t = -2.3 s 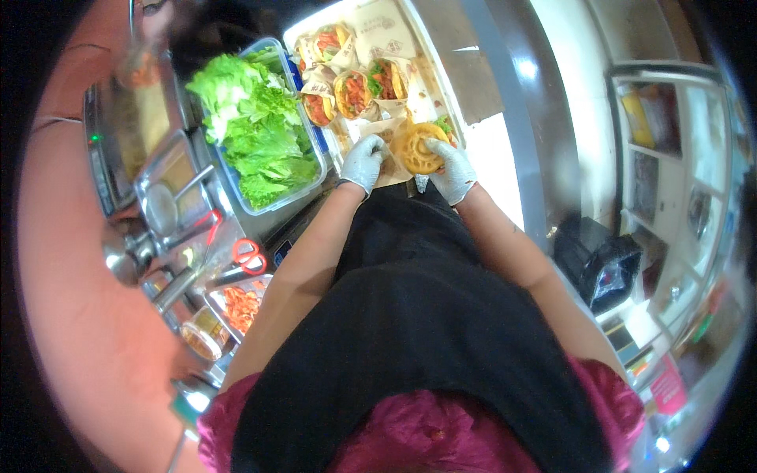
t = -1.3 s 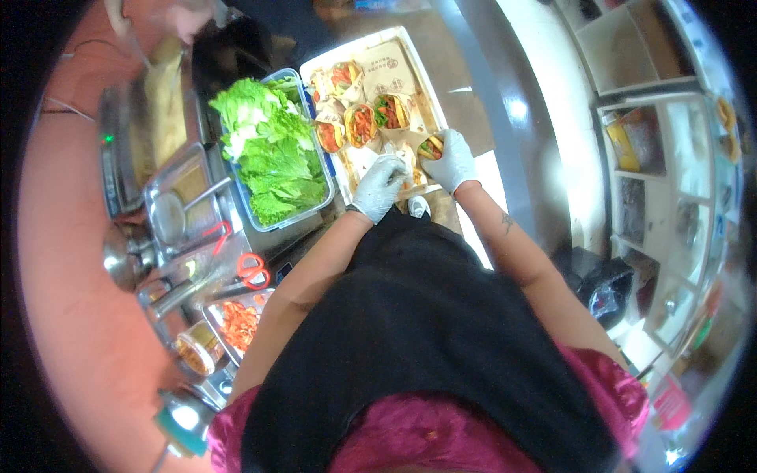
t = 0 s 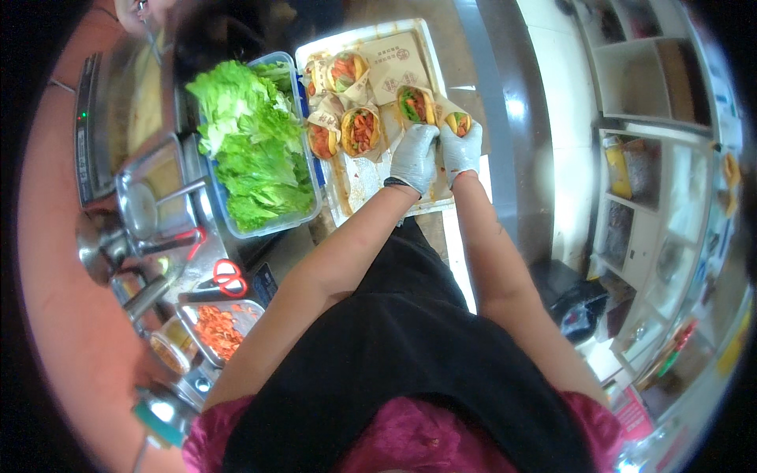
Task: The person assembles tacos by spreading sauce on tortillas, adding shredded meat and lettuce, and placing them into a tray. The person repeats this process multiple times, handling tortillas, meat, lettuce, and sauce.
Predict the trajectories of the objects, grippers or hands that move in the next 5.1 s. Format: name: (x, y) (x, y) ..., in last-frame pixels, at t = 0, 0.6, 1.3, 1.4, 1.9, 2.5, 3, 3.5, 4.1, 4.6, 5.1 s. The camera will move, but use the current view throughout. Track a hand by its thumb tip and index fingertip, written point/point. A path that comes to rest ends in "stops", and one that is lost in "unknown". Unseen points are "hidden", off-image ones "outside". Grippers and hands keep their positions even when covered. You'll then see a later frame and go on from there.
filled yellow bun sandwich: (457, 123) (432, 120) (421, 123) (424, 124) (415, 109) (426, 139) (332, 412) (332, 412) hidden hidden hidden
brown paper wrapper: (450, 116) (427, 111) (418, 112) (421, 112) (411, 106) (431, 143) (337, 406) (337, 406) hidden hidden hidden
wrapped sandwich with lettuce and meat: (415, 108) (392, 123) (389, 126) (389, 126) (389, 126) (389, 126) (389, 126) (389, 126) hidden hidden hidden
split yellow flatbread bun: hidden hidden hidden hidden (274, 403) (272, 418) (267, 410) (269, 426) (241, 412) (229, 400) (240, 397)
orange-handled sauce brush: hidden hidden hidden hidden hidden hidden hidden (179, 373) (179, 373) (179, 373) (180, 348)
left hand: (430, 144)/(434, 133) (406, 164)/(407, 146) (374, 188)/(367, 163) (354, 203)/(346, 178) (313, 320)/(296, 309) (279, 392)/(267, 393) (269, 397)/(266, 393) (277, 411)/(275, 404) (232, 398)/(224, 384) (224, 390)/(215, 375) (241, 397)/(237, 380)
right hand: (440, 124)/(458, 119) (417, 127)/(443, 112) (420, 137)/(443, 108) (422, 137)/(444, 109) (413, 110)/(429, 92) (361, 152)/(362, 119) (276, 391)/(262, 385) (269, 409)/(260, 403) (244, 390)/(237, 396) (230, 378)/(227, 383) (183, 351)/(177, 344)

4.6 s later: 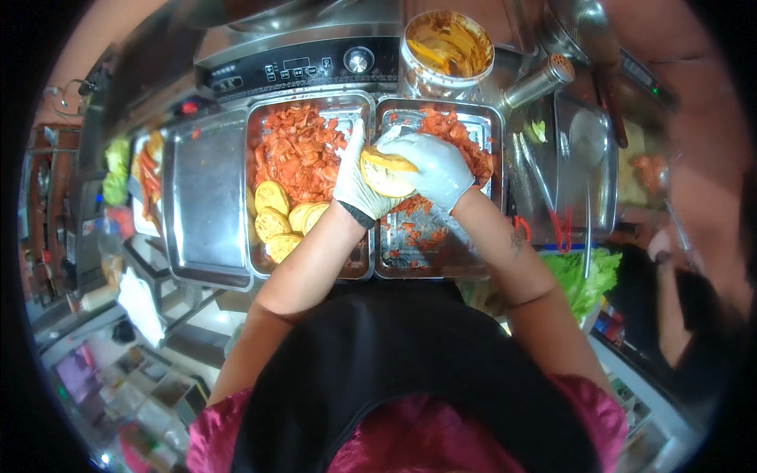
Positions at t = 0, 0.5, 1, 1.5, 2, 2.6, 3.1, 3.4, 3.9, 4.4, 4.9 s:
split yellow flatbread bun: (388, 173) (361, 170) (352, 185) (355, 180) (348, 190) (333, 163) (323, 180) (320, 192) (324, 194) (331, 204) (334, 199)
orange-handled sauce brush: (435, 57) (424, 47) (445, 42) (452, 48) (443, 42) (464, 117) (369, 235) (361, 236) (347, 257) (358, 231) (373, 218)
left hand: (363, 124)/(403, 128) (323, 134)/(354, 138) (312, 154)/(348, 153) (313, 155)/(348, 147) (304, 161)/(339, 156) (287, 135)/(338, 122) (277, 149)/(343, 129) (272, 148)/(346, 129) (292, 148)/(347, 133) (313, 158)/(348, 144) (314, 162)/(348, 146)
right hand: (398, 166)/(385, 148) (424, 55)/(428, 44) (431, 40)/(429, 42) (445, 49)/(446, 52) (454, 25)/(444, 32) (502, 118)/(473, 100) (403, 250)/(353, 238) (384, 254)/(342, 239) (363, 264)/(338, 245) (366, 242)/(348, 223) (383, 231)/(370, 210)

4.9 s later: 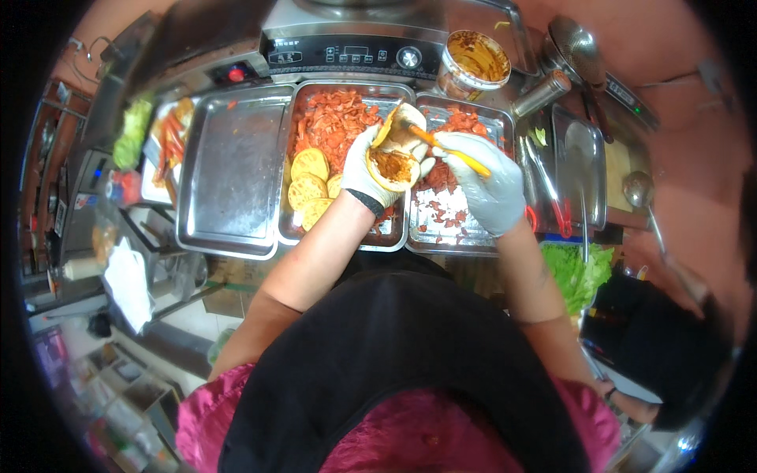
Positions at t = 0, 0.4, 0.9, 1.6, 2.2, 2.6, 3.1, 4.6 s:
split yellow flatbread bun: (396, 149) (384, 151) (380, 157) (416, 160) (456, 168) (435, 178) (393, 180) (389, 175)
orange-handled sauce brush: (447, 148) (497, 67) hidden hidden hidden hidden hidden hidden
green lettuce leaf: hidden hidden hidden (564, 280) (458, 171) (426, 184) (389, 185) (385, 181)
left hand: (372, 125)/(402, 118) (363, 128)/(392, 121) (372, 131)/(394, 136) (413, 132)/(430, 143) (445, 138)/(476, 141) (424, 146)/(452, 155) (378, 152)/(404, 152) (371, 146)/(400, 145)
right hand: (453, 159)/(447, 140) (496, 68)/(492, 60) (520, 225)/(519, 214) (572, 290)/(572, 290) (473, 193)/(473, 180) (446, 205)/(431, 179) (465, 177)/(486, 140) (508, 179)/(511, 169)

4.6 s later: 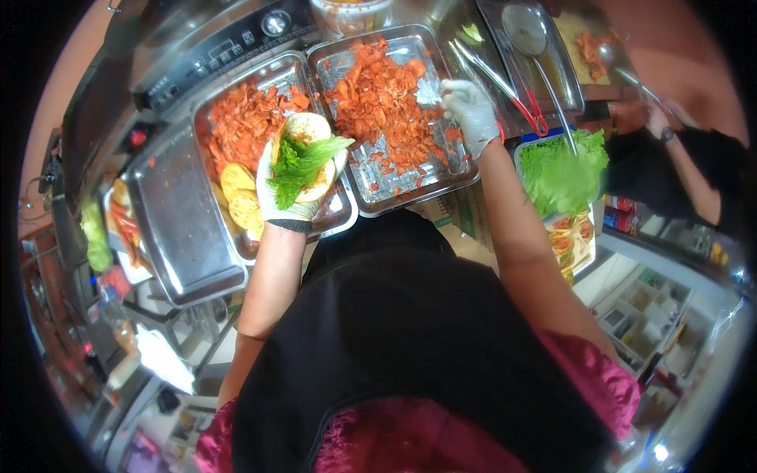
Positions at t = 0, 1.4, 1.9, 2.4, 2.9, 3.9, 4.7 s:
split yellow flatbread bun: (304, 157) (308, 157) (332, 137) (326, 138) (312, 145) (326, 148) (344, 147)
green lettuce leaf: (303, 166) (306, 165) (323, 145) (313, 153) (295, 162) (308, 166) (322, 161)
handful of red sliced meat: hidden (427, 124) (345, 126) (322, 141) (312, 143) (326, 148) (338, 151)
small handful of red meat pieces: hidden (409, 166) (409, 166) (409, 166) (402, 161) (326, 139) (339, 139)
left hand: (270, 139)/(302, 120) (277, 143)/(307, 121) (301, 120)/(329, 98) (297, 122)/(322, 99) (283, 132)/(308, 109) (296, 136)/(320, 112) (313, 132)/(338, 114)
right hand: (448, 94)/(448, 82) (410, 134)/(412, 120) (341, 145)/(328, 116) (353, 141)/(337, 116) (405, 174)/(405, 146) (360, 144)/(361, 125) (357, 169)/(346, 165)

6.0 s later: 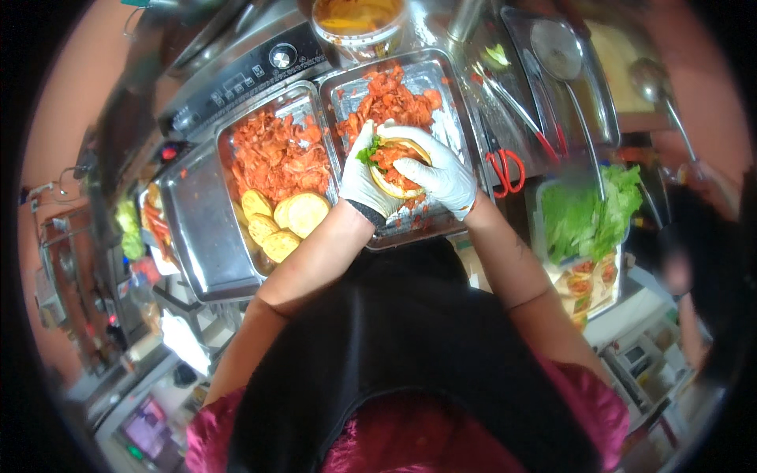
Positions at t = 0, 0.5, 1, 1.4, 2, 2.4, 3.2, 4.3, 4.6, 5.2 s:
split yellow flatbread bun: (399, 167) (428, 243) (511, 315) (552, 346) (567, 344) (574, 324) (585, 334) (569, 368) (567, 360) (551, 332)
green lettuce leaf: (371, 153) (415, 218) (512, 292) (559, 331) (579, 330) (585, 311) (596, 331) (579, 367) (580, 356) hidden
handful of red sliced meat: (399, 166) (427, 238) (512, 315) (553, 344) (571, 339) (572, 324) hidden hidden hidden hidden
brown paper wrapper: hidden hidden hidden hidden (602, 294) (602, 294) (602, 294) (587, 305) (521, 276) (525, 282)
left hand: (366, 125)/(398, 124) (425, 178)/(461, 198) (538, 280)/(544, 293) (574, 320)/(579, 331) (586, 314)/(588, 324) (585, 297)/(585, 310) (611, 304)/(592, 313) (598, 306)/(600, 302) (541, 281)/(539, 277) (523, 283)/(523, 279)
right hand: (396, 165)/(387, 134) (417, 258)/(426, 212) (507, 339)/(534, 300) (554, 352)/(572, 335) (568, 352)/(588, 342) (570, 344)/(596, 320) (586, 339)/(589, 333) (567, 371)/(577, 366) (567, 363)/(576, 355) (555, 338)/(559, 325)

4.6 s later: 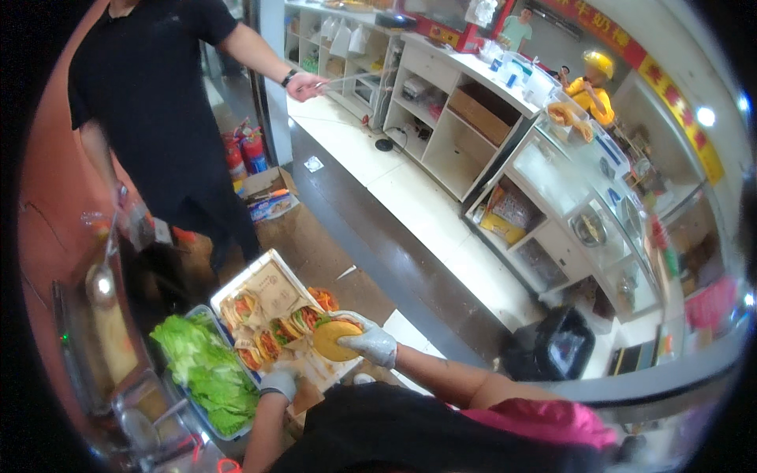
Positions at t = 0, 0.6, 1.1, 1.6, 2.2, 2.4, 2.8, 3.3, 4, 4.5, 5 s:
split yellow flatbread bun: (337, 338) (325, 361) (319, 372) (313, 368) (307, 372) (303, 371) (309, 378) (311, 370) (290, 377) (279, 384) (277, 378)
green lettuce leaf: (325, 319) hidden hidden (295, 351) (289, 360) (288, 369) (292, 380) hidden hidden hidden hidden
handful of red sliced meat: hidden hidden hidden hidden (307, 360) (303, 369) (308, 376) (300, 375) (291, 375) (278, 382) (276, 377)
brown paper wrapper: (304, 393) (310, 378) (297, 377) (293, 365) (290, 375) (294, 376) (294, 374) (301, 364) (282, 371) (274, 377) (271, 372)
left hand: (294, 376)/(295, 372) (309, 387)/(306, 387) (305, 386)/(300, 386) (303, 387)/(299, 386) (302, 389)/(297, 388) (304, 388)/(298, 387) (294, 384)/(283, 376) (308, 384)/(297, 385) (292, 392)/(290, 388) (299, 408)/(287, 397) (300, 397)/(280, 383)
right hand: (339, 341)/(329, 318) (327, 357)/(316, 348) (315, 373)/(308, 358) (312, 364)/(303, 350) (306, 376)/(297, 353) (310, 378)/(297, 355) (314, 382)/(300, 362) (308, 376)/(305, 353) (287, 388)/(286, 362) (288, 396)/(273, 369) (280, 396)/(277, 362)

